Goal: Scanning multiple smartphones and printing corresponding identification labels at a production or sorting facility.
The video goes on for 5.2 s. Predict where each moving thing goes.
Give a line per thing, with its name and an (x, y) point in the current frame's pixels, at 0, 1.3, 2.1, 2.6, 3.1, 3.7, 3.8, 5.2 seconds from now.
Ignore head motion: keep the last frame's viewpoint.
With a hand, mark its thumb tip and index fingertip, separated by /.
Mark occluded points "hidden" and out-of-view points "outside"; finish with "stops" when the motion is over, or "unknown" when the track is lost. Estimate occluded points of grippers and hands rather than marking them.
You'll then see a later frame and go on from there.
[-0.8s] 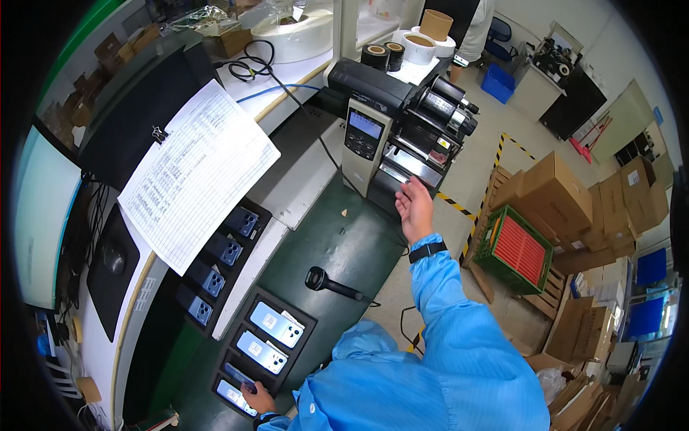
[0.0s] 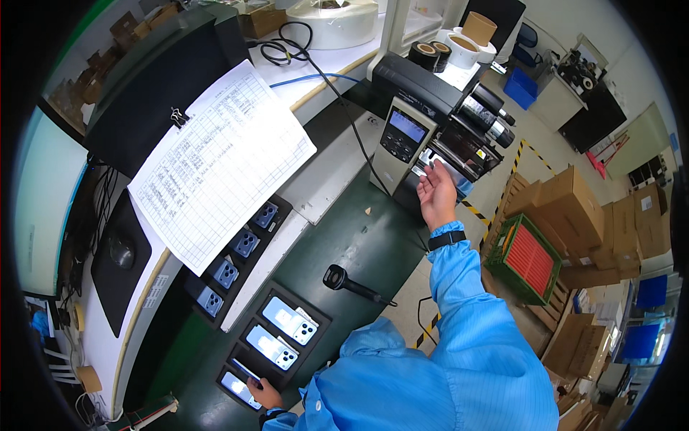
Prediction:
black handheld barcode scanner: (343, 281) (343, 281) (343, 281) (352, 261) (246, 381) (248, 390) (248, 391) (338, 277)
white printed label: (432, 159) (440, 161) (273, 356) hidden hidden hidden hidden hidden
left hand: (259, 379)/(249, 377) (261, 379)/(250, 377) (268, 375)/(254, 372) (280, 373)/(262, 371) (268, 392)/(243, 395) (277, 389)/(249, 392) (276, 388)/(249, 392) (239, 395)/(238, 395)
right hand: (437, 167)/(433, 160) (427, 168)/(423, 165) (284, 363)/(291, 364) (359, 270)/(362, 243) (259, 383)/(245, 364) (258, 390)/(247, 368) (259, 391)/(247, 369) (432, 185)/(433, 179)

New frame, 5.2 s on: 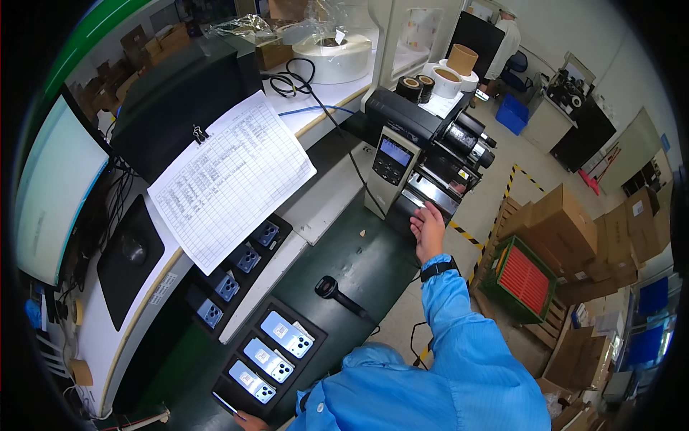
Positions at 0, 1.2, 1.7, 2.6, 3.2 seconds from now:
white printed label: hidden (431, 181) (429, 185) (266, 369) hidden
left hand: (236, 410)/(234, 411) (237, 410)/(235, 411) (241, 413)/(238, 413) (252, 405)/(246, 404) (256, 409)/(245, 413)
right hand: (422, 208)/(424, 203) (430, 191)/(426, 188) (419, 190)/(416, 189) (277, 377)/(286, 381) (320, 316)/(334, 303)

